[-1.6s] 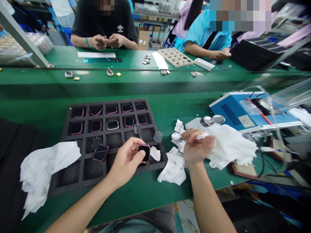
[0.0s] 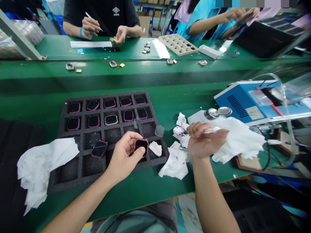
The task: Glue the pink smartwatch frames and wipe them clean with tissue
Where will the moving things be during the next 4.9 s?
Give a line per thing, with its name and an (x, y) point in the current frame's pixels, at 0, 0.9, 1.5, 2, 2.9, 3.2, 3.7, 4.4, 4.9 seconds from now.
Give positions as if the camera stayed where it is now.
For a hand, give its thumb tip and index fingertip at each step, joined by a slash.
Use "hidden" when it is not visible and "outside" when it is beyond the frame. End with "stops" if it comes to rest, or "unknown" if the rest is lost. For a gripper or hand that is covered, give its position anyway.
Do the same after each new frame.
black glue syringe: (200, 132) (201, 132) (201, 132) (202, 132) (200, 133) (200, 133) (220, 134) (184, 133) (182, 134)
left hand: (147, 148)/(142, 141) (146, 148)/(141, 139) (144, 146)/(140, 138) (142, 144)/(140, 143) (131, 136)/(140, 140) (147, 149)/(141, 140) (141, 141)/(142, 138) (120, 132)/(143, 138) (120, 132)/(144, 138)
right hand: (230, 129)/(198, 138) (233, 130)/(199, 138) (233, 129)/(199, 138) (238, 131)/(200, 138) (238, 131)/(200, 139) (241, 132)/(200, 139) (266, 137)/(214, 141) (223, 111)/(203, 143) (231, 119)/(197, 142)

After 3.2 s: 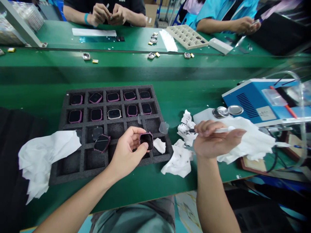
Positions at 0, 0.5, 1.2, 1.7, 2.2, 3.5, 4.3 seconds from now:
black glue syringe: (209, 131) (232, 132) (191, 129) (189, 130) (187, 131) (186, 131) (184, 132)
left hand: (151, 145)/(145, 136) (145, 136)/(146, 134) (124, 126)/(147, 134) (124, 126)/(148, 134) (125, 127)/(148, 134) stops
right hand: (257, 131)/(208, 137) (289, 138)/(224, 140) (247, 106)/(215, 142) (255, 116)/(208, 140) (258, 122)/(205, 141) (226, 117)/(204, 141) (217, 110)/(205, 140)

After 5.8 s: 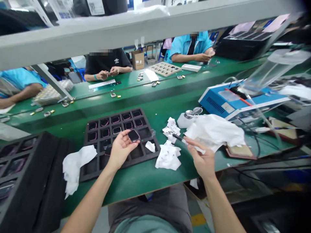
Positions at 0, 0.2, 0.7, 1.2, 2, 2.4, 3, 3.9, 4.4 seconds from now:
pink smartwatch frame: (133, 135) (117, 135) (138, 139) (141, 139) stops
pink smartwatch frame: (108, 150) (108, 150) (108, 150) (108, 150) (110, 154) (103, 163) (126, 167) (127, 154) (125, 156)
black glue syringe: (189, 144) (186, 146) (178, 144) (183, 148) (185, 147) stops
left hand: (138, 144)/(129, 132) (126, 144)/(117, 131) (139, 146)/(139, 134) (100, 156)/(96, 146) (88, 174)/(83, 170) (101, 179)/(96, 161) (128, 179)/(126, 158) (131, 160)/(123, 148) (128, 162)/(122, 150)
right hand: (188, 145)/(185, 143) (187, 147)/(183, 144) (190, 148)/(186, 144) (185, 152)/(185, 145) (112, 158)/(110, 137) (108, 169)/(105, 139) (130, 175)/(131, 139) (163, 163)/(166, 158) (183, 155)/(186, 161)

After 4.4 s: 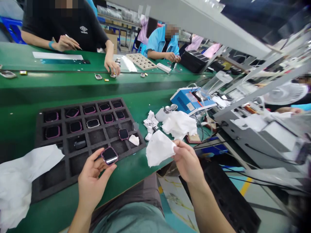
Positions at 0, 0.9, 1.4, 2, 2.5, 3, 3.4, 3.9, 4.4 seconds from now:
pink smartwatch frame: (110, 156) (110, 155) (115, 154) (121, 152) (134, 162) (143, 164) (140, 164) (135, 165) (133, 163)
glue-stained white tissue: (159, 148) (163, 150) (158, 154) (156, 154) (153, 163) (140, 147) (140, 151) (138, 152) (140, 155)
right hand: (173, 147)/(175, 152) (170, 161)/(164, 162) (208, 171)/(206, 167) (166, 166)/(157, 169) (161, 154)/(163, 156) (152, 154)/(146, 151) (149, 160)/(141, 153) (146, 164)/(136, 159) (147, 167)/(141, 163)

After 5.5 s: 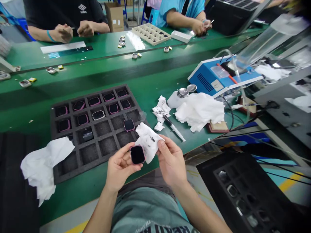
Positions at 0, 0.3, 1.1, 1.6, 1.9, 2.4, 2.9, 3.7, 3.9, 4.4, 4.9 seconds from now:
pink smartwatch frame: (137, 155) (141, 156) (139, 160) (140, 161) (142, 162) (141, 166) (142, 165) (139, 177) (140, 178) (137, 166) (141, 162)
glue-stained white tissue: (148, 141) (145, 140) (146, 141) (144, 144) (143, 145) (141, 152) (140, 155) (138, 161) (137, 162) (163, 156) (156, 146)
left hand: (142, 166)/(134, 144) (147, 168)/(139, 144) (147, 174)/(140, 146) (146, 178)/(141, 148) (148, 179)/(146, 151) (148, 178)/(148, 157) (147, 177)/(147, 159) (138, 177)/(145, 164) (137, 177)/(145, 164) (132, 167)/(142, 159) (142, 179)/(139, 151)
right hand: (159, 141)/(155, 137) (154, 148)/(149, 147) (150, 158)/(145, 157) (152, 155)/(150, 155) (152, 153)/(151, 154) (151, 155)/(150, 158) (149, 157)/(150, 159) (148, 165)/(149, 168) (148, 167)/(149, 170) (175, 150)/(173, 149) (173, 143)/(170, 143)

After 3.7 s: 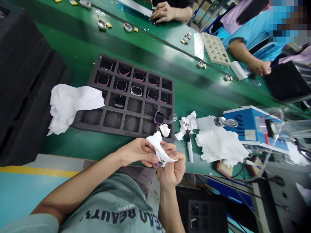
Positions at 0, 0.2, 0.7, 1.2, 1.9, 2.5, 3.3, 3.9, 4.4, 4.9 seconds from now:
pink smartwatch frame: (156, 162) (156, 164) (159, 153) (168, 152) (165, 151) (160, 154) (169, 148) (165, 150) (164, 145) (162, 141)
glue-stained white tissue: (159, 148) (159, 150) (180, 159) (184, 147) (171, 141) (165, 144) (193, 149) (171, 141) (166, 142) (187, 145)
left hand: (162, 162)/(161, 155) (160, 162)/(161, 155) (160, 151)/(162, 149) (166, 166)/(168, 141) (162, 168)/(166, 140) (165, 167)/(164, 149) (166, 162)/(168, 137) (167, 163)/(163, 141) (168, 155)/(152, 138) (167, 154)/(157, 134)
right hand: (171, 158)/(168, 161) (171, 160)/(167, 162) (199, 160)/(194, 159) (205, 154)/(197, 152) (175, 158)/(173, 156) (178, 158)/(174, 156) (214, 156)/(207, 152) (185, 153)/(179, 151) (183, 150)/(174, 149) (210, 151)/(200, 146)

